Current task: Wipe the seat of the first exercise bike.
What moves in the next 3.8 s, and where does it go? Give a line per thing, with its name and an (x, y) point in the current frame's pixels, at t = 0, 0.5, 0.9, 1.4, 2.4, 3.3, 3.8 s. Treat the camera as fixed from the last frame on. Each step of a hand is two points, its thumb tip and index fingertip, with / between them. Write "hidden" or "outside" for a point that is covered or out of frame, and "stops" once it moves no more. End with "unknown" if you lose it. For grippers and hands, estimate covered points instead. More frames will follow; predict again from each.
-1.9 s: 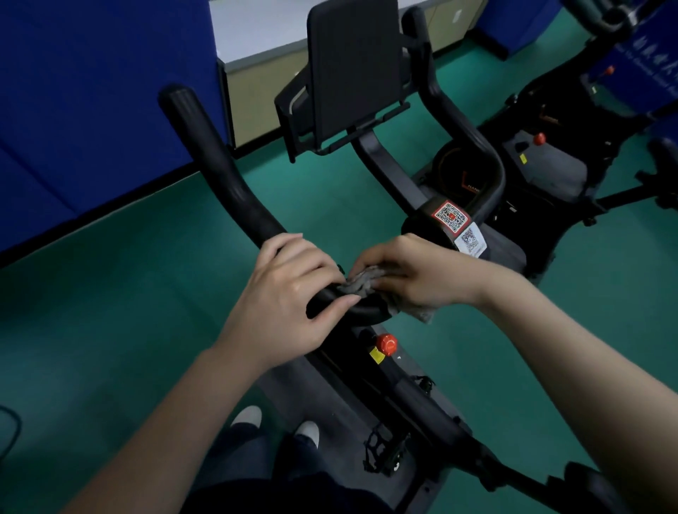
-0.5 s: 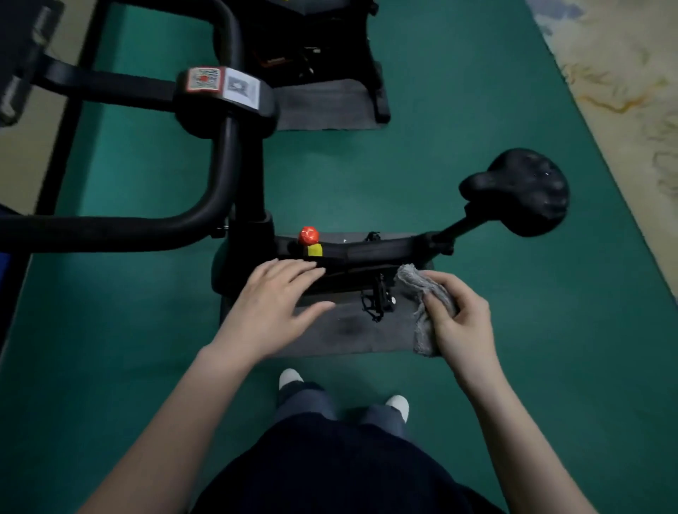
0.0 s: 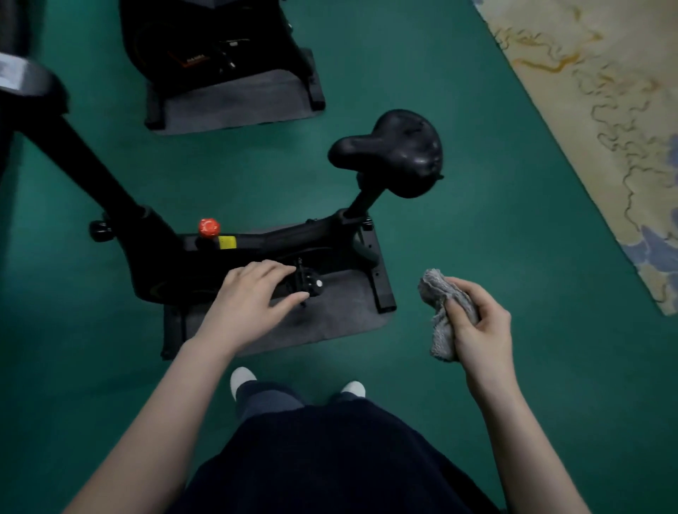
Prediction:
grey cleaning cloth: (443, 309) (545, 296) (527, 186) (502, 129) (519, 80) (366, 108) (372, 124)
left hand: (307, 293)/(294, 269) (427, 263)/(409, 238) (439, 205)/(420, 191) (424, 178)/(397, 170) (468, 147)/(421, 162) (393, 144)/(369, 164) (387, 145)/(366, 165)
right hand: (445, 300)/(439, 283) (544, 291)/(548, 272) (525, 183)/(521, 165) (497, 128)/(491, 113) (513, 80)/(508, 74) (363, 105)/(352, 109) (367, 123)/(361, 129)

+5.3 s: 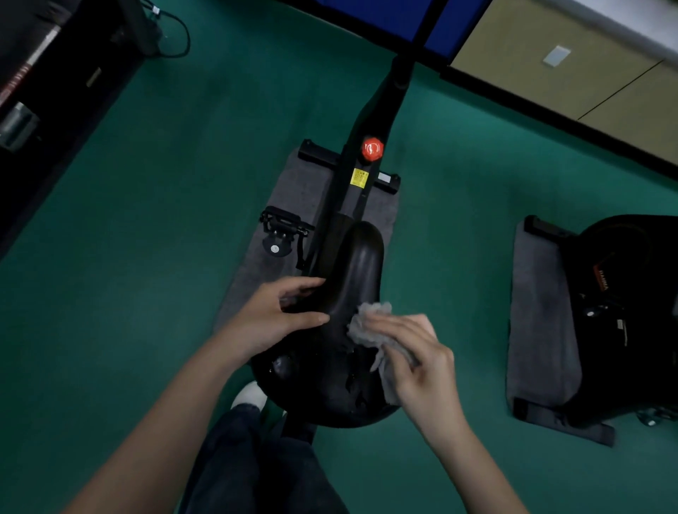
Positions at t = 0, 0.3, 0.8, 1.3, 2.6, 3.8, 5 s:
grey cleaning cloth: (376, 337) (398, 264) (417, 354) (418, 377) (375, 387) (301, 359) (280, 379)
left hand: (330, 319)/(329, 278) (327, 320)/(329, 279) (331, 322)/(332, 281) (327, 323)/(330, 284) (277, 419)/(294, 308) (277, 413)/(289, 310) (304, 417)/(262, 336)
right hand: (384, 342)/(362, 324) (400, 264)/(393, 239) (425, 355)/(401, 334) (420, 373)/(418, 352) (386, 419)/(384, 375) (325, 387)/(304, 347) (307, 380)/(274, 395)

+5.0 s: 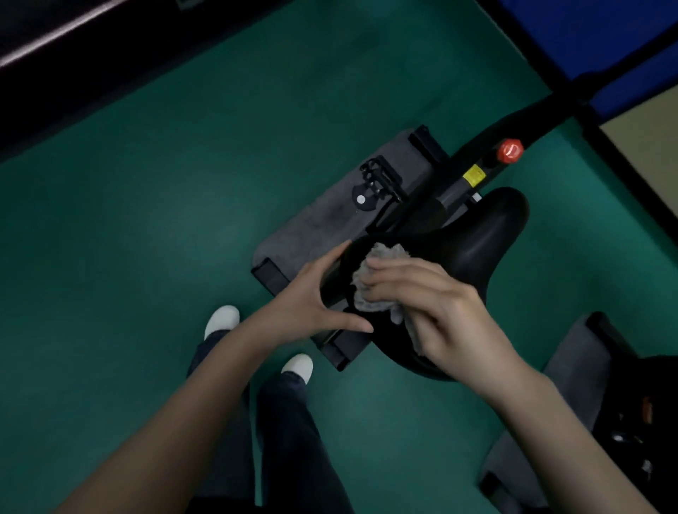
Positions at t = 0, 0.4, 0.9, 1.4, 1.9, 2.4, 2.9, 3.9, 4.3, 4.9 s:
grey cleaning cloth: (378, 281) (374, 293) (360, 229) (363, 298) (378, 315) (519, 350) (429, 363) hidden hidden (308, 272)
left hand: (380, 329)/(357, 245) (378, 329)/(357, 242) (369, 322)/(354, 249) (365, 328)/(352, 244) (362, 313)/(354, 241) (375, 299)/(378, 232) (355, 291)/(377, 236) (356, 284)/(375, 237) (348, 265)/(376, 233) (332, 228)/(351, 226)
right hand: (403, 297)/(367, 291) (398, 294)/(367, 303) (339, 232)/(339, 232) (346, 322)/(336, 309) (377, 326)/(365, 309) (528, 339)/(547, 335) (427, 366)/(451, 360) unknown

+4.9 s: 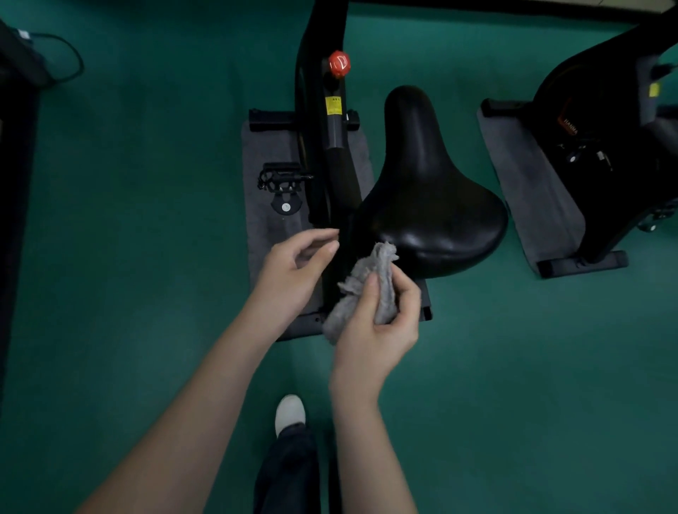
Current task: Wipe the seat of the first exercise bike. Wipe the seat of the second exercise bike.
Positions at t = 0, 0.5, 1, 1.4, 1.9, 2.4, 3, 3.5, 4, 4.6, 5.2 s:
grey cleaning cloth: (367, 288) (639, 392) outside outside outside outside outside outside outside outside outside
left hand: (336, 245)/(344, 229) (394, 319)/(390, 286) (672, 400)/(641, 325) outside outside outside outside outside outside outside outside
right hand: (374, 278)/(385, 265) (635, 368)/(648, 355) outside outside outside outside outside outside outside outside outside

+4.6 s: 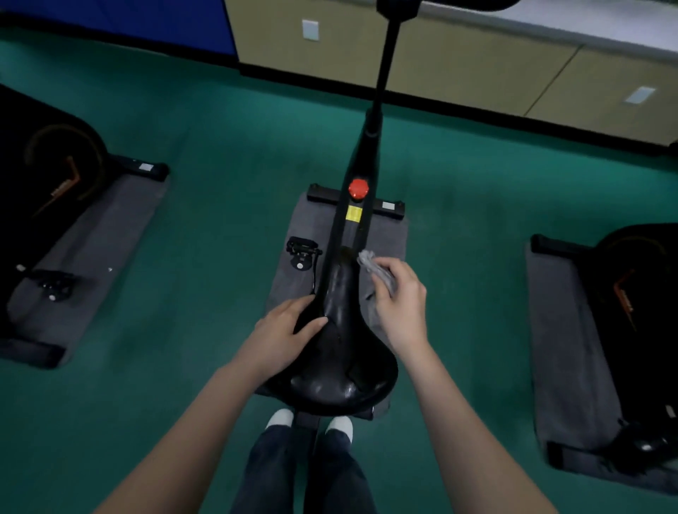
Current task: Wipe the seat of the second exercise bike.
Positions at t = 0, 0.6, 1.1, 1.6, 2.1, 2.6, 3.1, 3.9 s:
grey cleaning cloth: (376, 278) (320, 265) (314, 286) (328, 308) (352, 308) (368, 281) (384, 335) (354, 330)
left hand: (325, 318)/(314, 294) (323, 315)/(316, 291) (312, 322)/(306, 300) (305, 321)/(307, 305) (304, 322)/(308, 307) (318, 315)/(317, 293) (316, 313)/(319, 292) (314, 315)/(317, 297)
right hand: (377, 279)/(373, 266) (332, 267)/(316, 259) (320, 278)/(304, 281) (343, 315)/(318, 308) (352, 311)/(345, 292) (365, 275)/(359, 263) (379, 329)/(366, 321) (362, 328)/(343, 316)

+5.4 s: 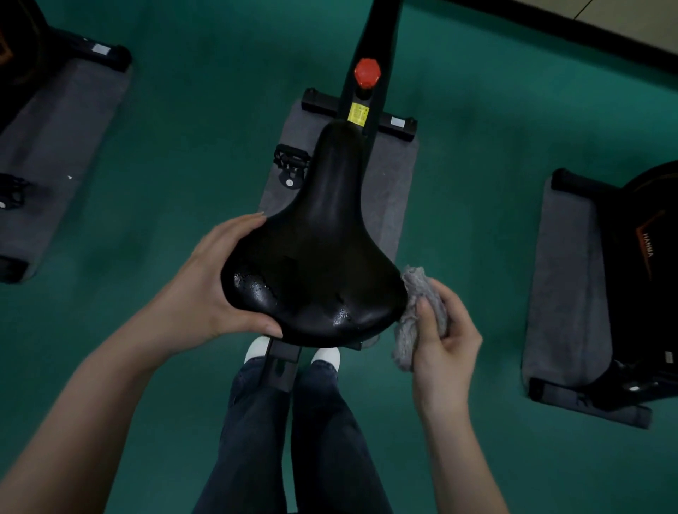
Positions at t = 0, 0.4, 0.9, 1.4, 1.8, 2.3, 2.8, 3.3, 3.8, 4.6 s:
grey cleaning cloth: (415, 311) (368, 313) (336, 306) (296, 286) (244, 267) (219, 274) (202, 273) (223, 251) (208, 310) (236, 340)
left hand: (281, 331)/(276, 215) (271, 339)/(269, 214) (245, 340)/(264, 215) (230, 326)/(253, 217) (243, 315)/(252, 218) (246, 316)/(251, 218) (245, 320)/(235, 221) (247, 318)/(217, 242) (288, 332)/(236, 278) (266, 337)/(200, 285)
right hand: (418, 298)/(417, 279) (379, 325)/(374, 289) (345, 323)/(348, 281) (308, 298)/(308, 259) (255, 278)/(245, 235) (234, 283)/(209, 251) (215, 275)/(187, 258) (208, 246)/(194, 243) (195, 321)/(182, 327) (226, 349)/(208, 356)

